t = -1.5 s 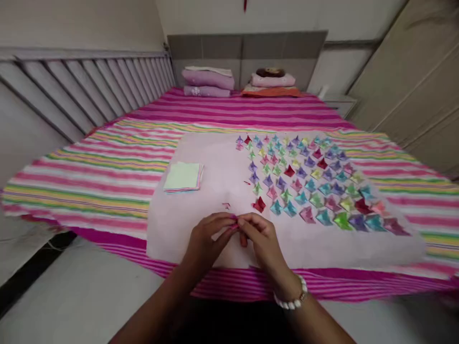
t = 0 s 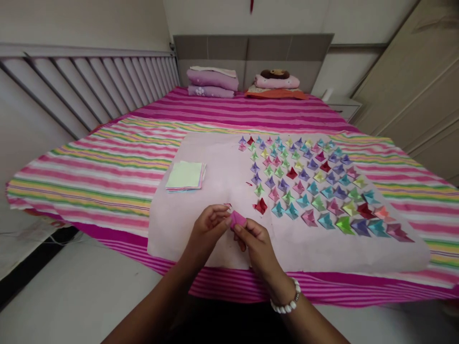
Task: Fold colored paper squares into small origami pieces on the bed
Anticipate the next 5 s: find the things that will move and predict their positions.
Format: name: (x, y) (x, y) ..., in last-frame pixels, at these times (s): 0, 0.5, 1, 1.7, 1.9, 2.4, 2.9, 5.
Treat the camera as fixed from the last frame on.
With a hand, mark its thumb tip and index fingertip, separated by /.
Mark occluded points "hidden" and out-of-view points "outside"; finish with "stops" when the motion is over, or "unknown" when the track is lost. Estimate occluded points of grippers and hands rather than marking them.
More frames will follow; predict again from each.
left hand: (231, 218)/(229, 211) (234, 225)/(231, 222) (235, 228)/(232, 225) (235, 225)/(235, 228) (240, 228)/(234, 228) (236, 228)/(238, 218) (232, 227)/(236, 223) unknown
right hand: (234, 225)/(237, 236) (237, 227)/(241, 220) (235, 229)/(241, 225) (240, 229)/(241, 226) (239, 228)/(240, 226) (238, 226)/(244, 222) (238, 225)/(236, 219) (241, 253)/(244, 252)

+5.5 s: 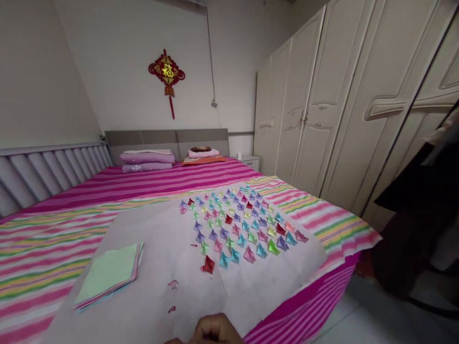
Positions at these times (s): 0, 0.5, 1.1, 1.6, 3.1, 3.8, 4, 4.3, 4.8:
small magenta origami boat: hidden outside (184, 315) (174, 293) (171, 278) stops

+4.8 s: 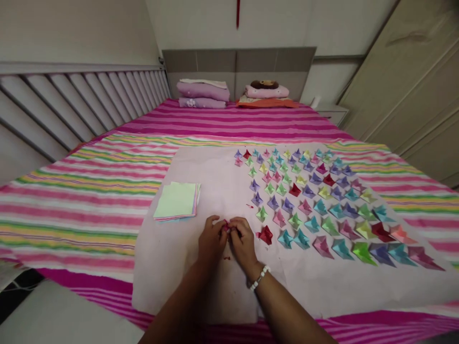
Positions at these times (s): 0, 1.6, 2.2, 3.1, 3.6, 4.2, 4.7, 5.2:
small magenta origami boat: (227, 227) (241, 171) stops
light green paper square: (176, 200) (176, 200) (176, 200) (176, 200) (176, 200) (179, 194) (166, 195) (159, 201)
left hand: (221, 228)/(226, 223) (229, 251)/(240, 248) (181, 213)/(184, 202) (185, 214)/(180, 201) (186, 215)/(180, 201) (178, 212)/(179, 201) (159, 203)/(168, 202) (137, 208)/(148, 189)
right hand: (234, 228)/(228, 228) (239, 171)/(242, 167) (200, 208)/(194, 204) (195, 212)/(191, 207) (196, 213)/(191, 206) (191, 215)/(190, 204) (189, 218)/(188, 209) (197, 210)/(198, 201)

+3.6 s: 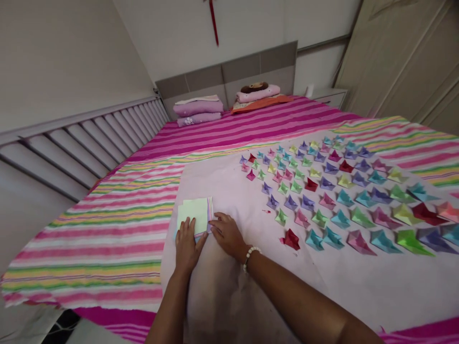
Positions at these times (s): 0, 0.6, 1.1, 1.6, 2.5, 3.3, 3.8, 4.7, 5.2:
light green paper square: (194, 214) (192, 212) (180, 215) (175, 224) (311, 338) (312, 342) (290, 308) (268, 298) (261, 305)
left hand: (203, 231)/(195, 218) (195, 230)/(194, 219) (175, 225)/(184, 222) (155, 234)/(162, 214) (266, 319)/(291, 325) (268, 301)/(270, 286) (258, 287)/(263, 281) (261, 283)/(259, 258) (264, 285)/(260, 261)
right hand: (213, 228)/(207, 222) (209, 232)/(205, 220) (207, 234)/(204, 226) (214, 225)/(212, 215) (314, 298)/(288, 264) (323, 292)/(302, 278) (336, 313)/(299, 232) (288, 289)/(287, 239) (304, 277)/(291, 253)

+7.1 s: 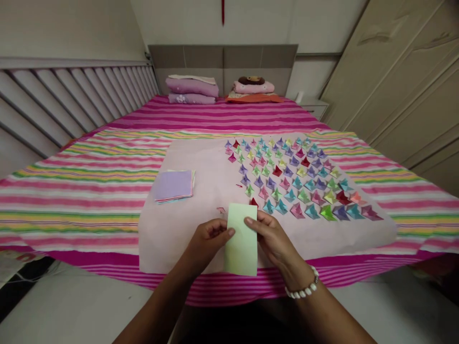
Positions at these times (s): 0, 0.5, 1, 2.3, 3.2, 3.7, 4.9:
light green paper square: (242, 239) (239, 223) (233, 229) (227, 217) (236, 225) (237, 228) (234, 238)
left hand: (236, 229)/(236, 232) (232, 235)/(235, 232) (215, 221)/(211, 208) (239, 236)/(239, 220) (230, 231)/(225, 213) (228, 225)/(229, 220) (230, 224)/(235, 238)
right hand: (246, 219)/(242, 215) (247, 217)/(244, 212) (250, 231)/(245, 233) (242, 226)/(248, 227) (236, 228)/(234, 222) (235, 227)/(237, 216) (239, 221)/(238, 219)

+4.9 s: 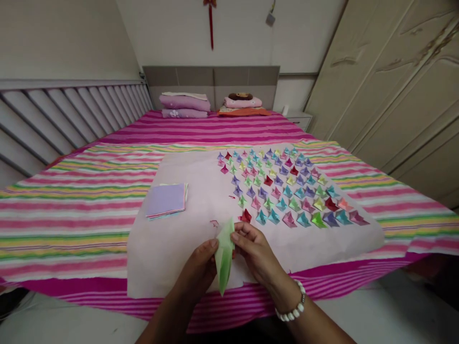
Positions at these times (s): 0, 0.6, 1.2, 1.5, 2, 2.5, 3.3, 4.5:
light green paper square: (225, 253) (226, 252) (223, 247) (217, 247) (216, 241) (218, 242) (224, 251) (220, 237)
left hand: (221, 238)/(227, 253) (220, 241)/(221, 244) (223, 246)/(218, 231) (217, 247)/(214, 227) (221, 244)/(216, 235) (221, 244)/(217, 237) (221, 246)/(223, 236) (220, 247)/(213, 225)
right hand: (230, 235)/(229, 232) (223, 245)/(225, 240) (225, 244)/(218, 242) (227, 243)/(217, 240) (229, 243)/(218, 236) (230, 242)/(217, 237) (232, 238)/(225, 237) (221, 245)/(226, 247)

